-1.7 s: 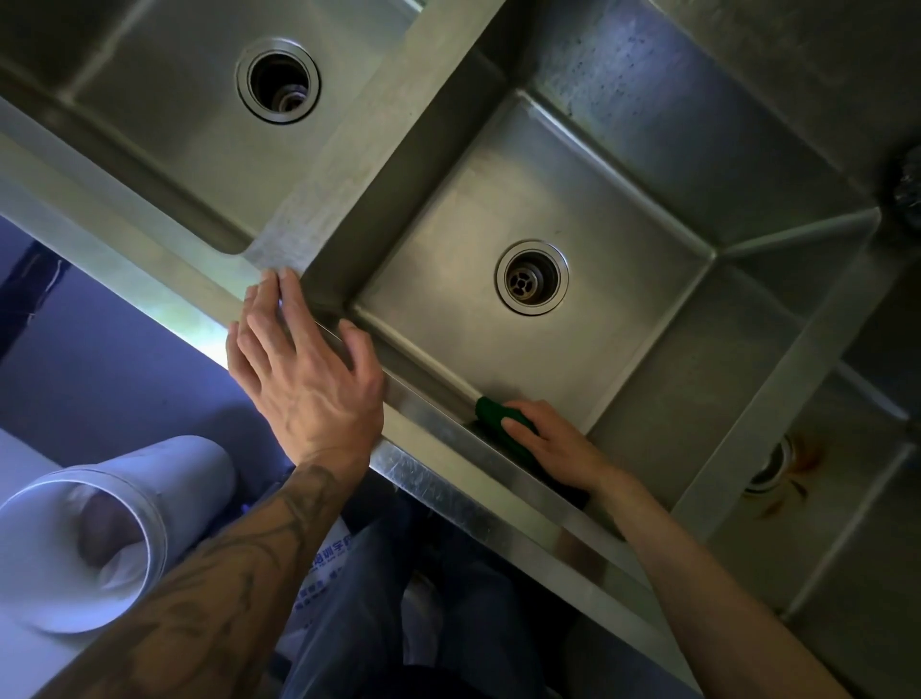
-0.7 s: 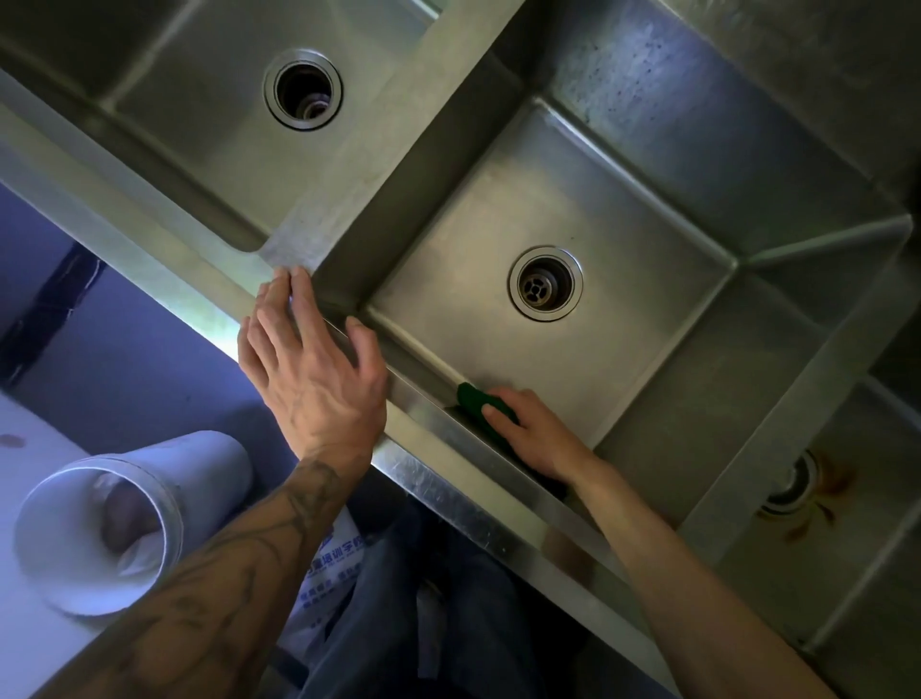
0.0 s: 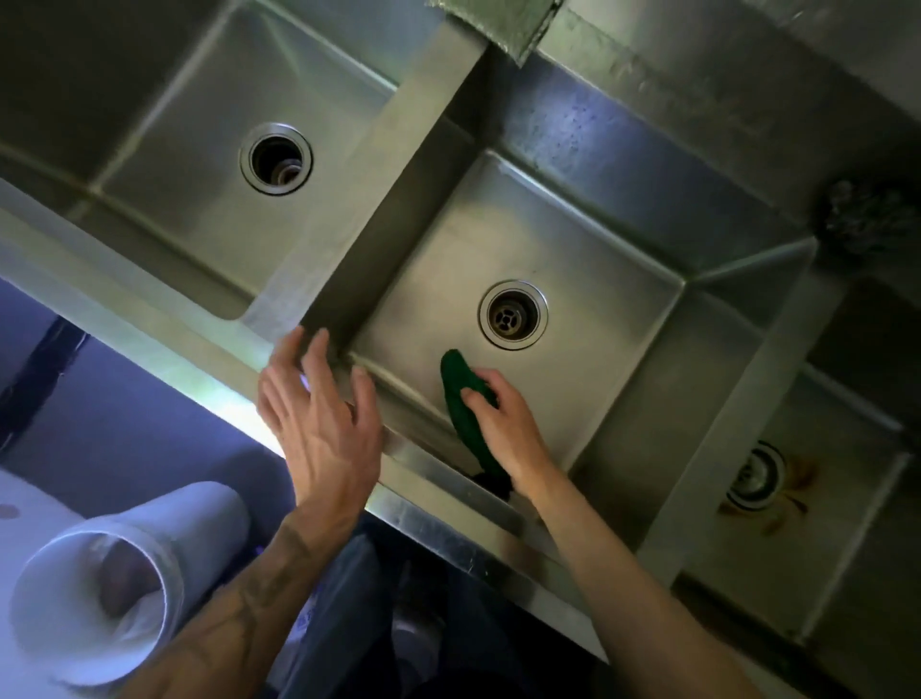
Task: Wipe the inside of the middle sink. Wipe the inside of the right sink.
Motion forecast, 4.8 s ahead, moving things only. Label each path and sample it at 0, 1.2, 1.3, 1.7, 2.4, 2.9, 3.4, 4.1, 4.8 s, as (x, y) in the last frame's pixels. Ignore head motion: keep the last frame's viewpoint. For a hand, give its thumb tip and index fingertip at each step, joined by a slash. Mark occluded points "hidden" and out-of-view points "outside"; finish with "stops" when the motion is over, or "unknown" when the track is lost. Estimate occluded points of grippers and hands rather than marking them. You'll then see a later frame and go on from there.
green cleaning cloth: (468, 406) (595, 431) (604, 434) (611, 439) (617, 444) (614, 428) (664, 394) (645, 379) (643, 370)
left hand: (356, 369)/(326, 338) (599, 441)/(567, 428) (606, 448)/(597, 434) (613, 458)/(592, 435) (621, 459)/(609, 439) (620, 440)/(615, 427) (660, 402)/(655, 397) (650, 385)/(638, 375) (648, 378)/(633, 371)
right hand: (464, 390)/(458, 372) (719, 424)/(755, 406) (726, 418)/(756, 400) (728, 419)/(757, 400) (734, 423)/(759, 402) (732, 423)/(757, 399) (733, 423)/(758, 401) (729, 421)/(753, 399) (727, 414)/(754, 399)

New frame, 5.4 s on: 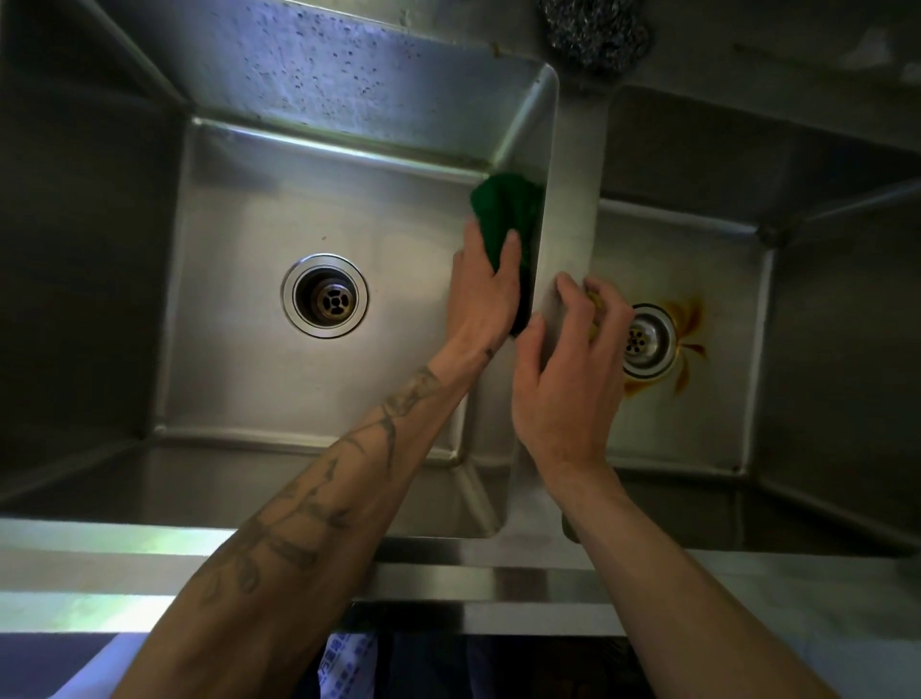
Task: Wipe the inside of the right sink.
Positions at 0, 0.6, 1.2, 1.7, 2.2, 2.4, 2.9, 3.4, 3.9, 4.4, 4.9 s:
green cleaning cloth: (508, 221) (494, 229) (511, 186) (514, 148) (489, 182) (509, 136) (519, 107) (520, 56) (517, 84) (505, 153) (499, 201)
left hand: (508, 233)/(506, 237) (497, 239)/(481, 232) (512, 199)/(503, 192) (513, 172)/(503, 164) (499, 196)/(476, 182) (519, 151)/(494, 132) (525, 128)/(517, 118) (505, 71)/(507, 79) (522, 99)/(512, 120) (513, 166)/(503, 158) (505, 213)/(500, 207)

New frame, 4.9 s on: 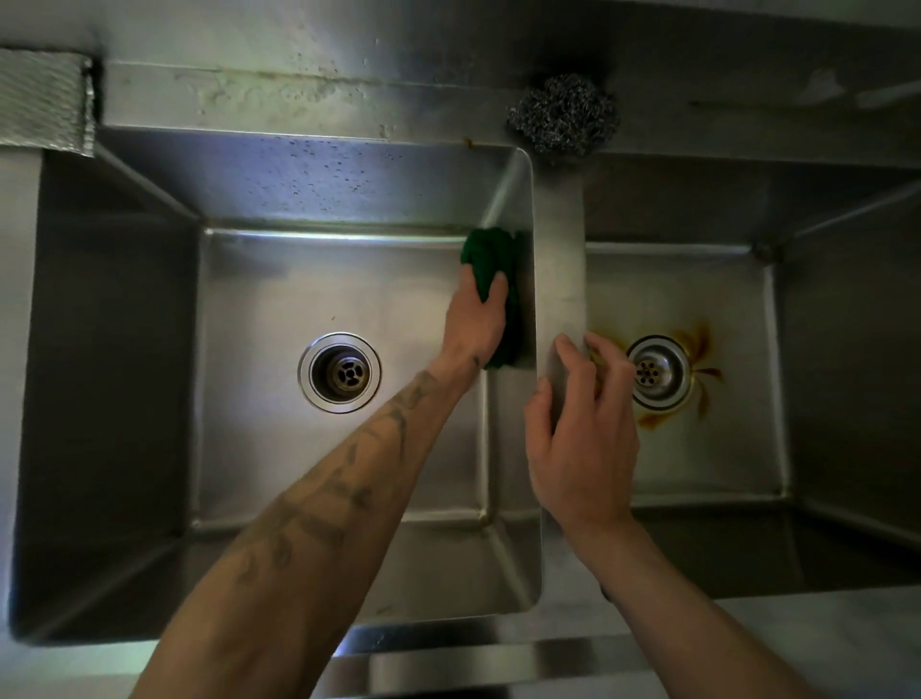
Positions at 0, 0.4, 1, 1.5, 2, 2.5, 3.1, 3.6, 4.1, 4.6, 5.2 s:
green cleaning cloth: (492, 267) (539, 309) (711, 340) (584, 305) (616, 278) (598, 282) (561, 300) (581, 324) (595, 312) (600, 306) (575, 359)
left hand: (500, 277)/(494, 271) (545, 312)/(544, 312) (687, 339)/(668, 324) (593, 310)/(560, 270) (583, 312)/(556, 267) stops
right hand: (546, 380)/(563, 342) (579, 377)/(593, 335) (709, 354)/(744, 316) (607, 306)/(623, 274) (611, 281)/(621, 260) (591, 281)/(601, 261) (545, 311)/(551, 301) (572, 329)/(568, 297) (583, 316)/(581, 287) (587, 308)/(592, 282) (557, 372)/(549, 342)

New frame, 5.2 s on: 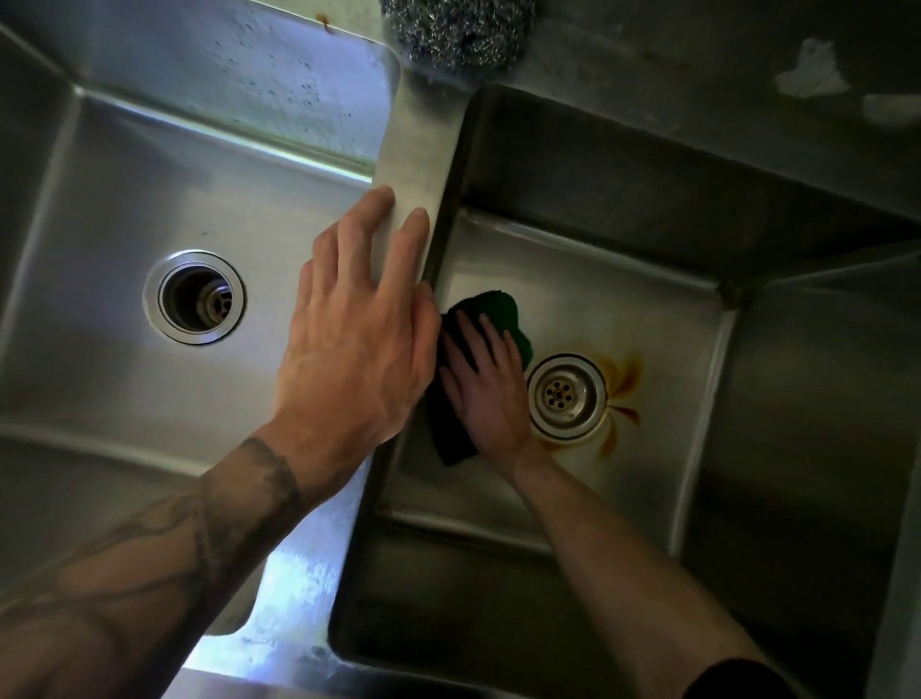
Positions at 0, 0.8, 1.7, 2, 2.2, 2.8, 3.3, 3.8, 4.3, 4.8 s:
green cleaning cloth: (473, 357) (485, 284) (500, 311) (475, 387) (468, 371) (463, 447) (477, 449) (508, 457) (469, 440) (468, 438)
left hand: (411, 287)/(405, 223) (409, 287)/(403, 221) (411, 285)/(406, 223) (407, 302)/(398, 235) (376, 429)/(353, 356) (364, 443)/(349, 371) stops
right hand: (448, 366)/(451, 330) (467, 277)/(475, 242) (479, 311)/(496, 281) (452, 397)/(456, 358) (443, 375)/(457, 339) (451, 480)/(442, 441) (463, 494)/(449, 454) (493, 488)/(479, 446) (449, 465)/(443, 424) (457, 463)/(445, 425)

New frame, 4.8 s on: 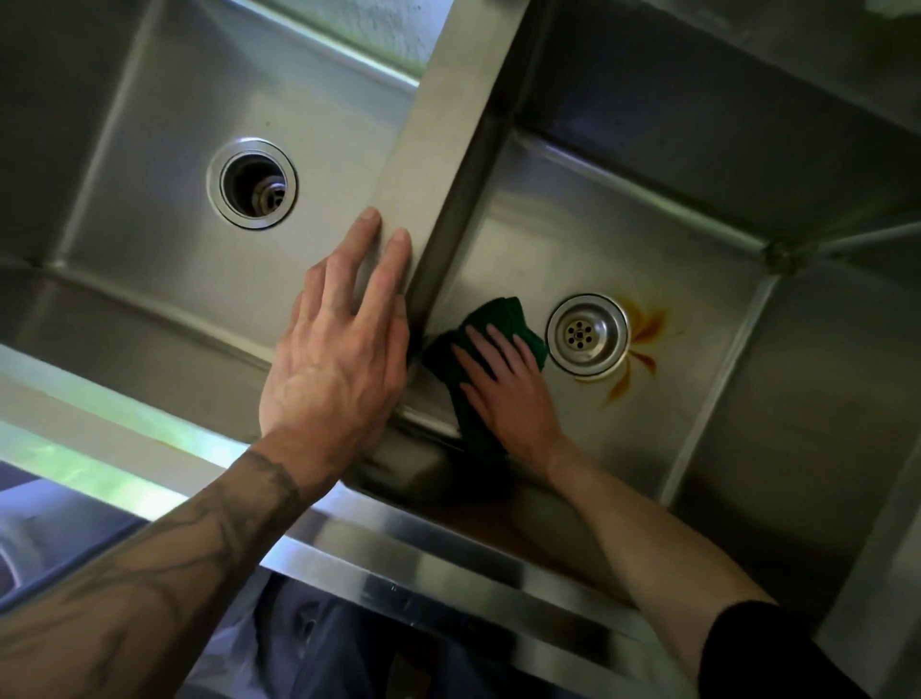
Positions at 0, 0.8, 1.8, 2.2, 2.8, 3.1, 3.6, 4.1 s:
green cleaning cloth: (485, 357) (520, 359) (549, 392) (552, 394) (613, 411) (543, 396) (609, 415) (649, 376)
right hand: (471, 379)/(466, 343) (502, 371)/(504, 331) (535, 417)/(530, 380) (539, 422)/(533, 386) (596, 434)/(594, 394) (530, 427)/(520, 391) (594, 434)/(593, 394) (630, 376)/(648, 345)

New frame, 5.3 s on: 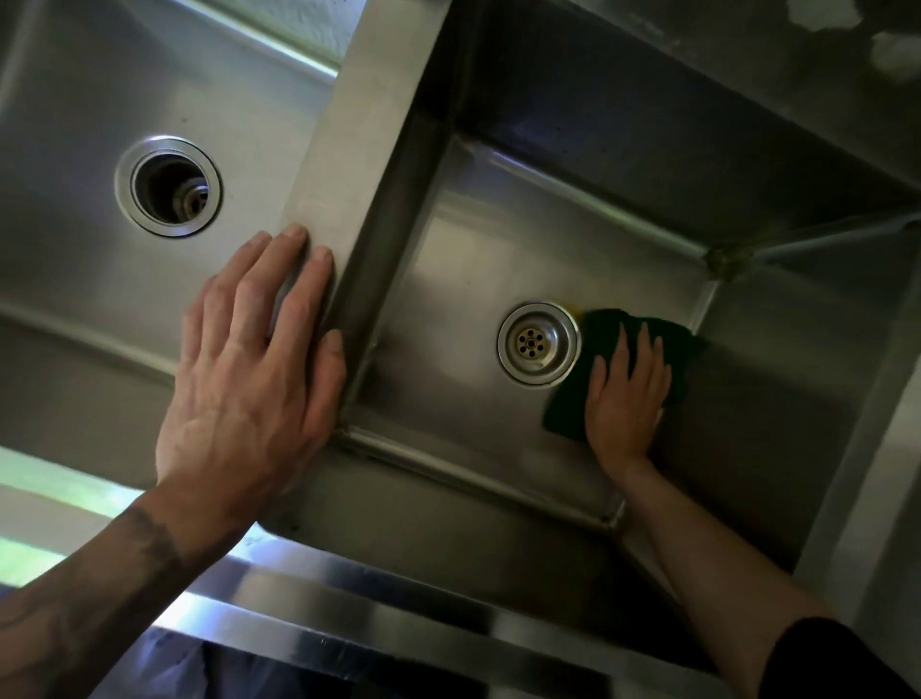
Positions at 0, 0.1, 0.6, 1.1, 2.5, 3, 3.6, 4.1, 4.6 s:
green cleaning cloth: (619, 363) (608, 393) (597, 411) (615, 373) (605, 257) (610, 273) (595, 280) (626, 338) (545, 358)
right hand: (607, 359)/(632, 332) (593, 391)/(616, 361) (579, 412)/(601, 381) (602, 367)/(623, 339) (593, 246)/(617, 225) (597, 262)/(623, 243) (581, 268)/(606, 246) (625, 330)/(642, 308) (530, 374)/(536, 331)

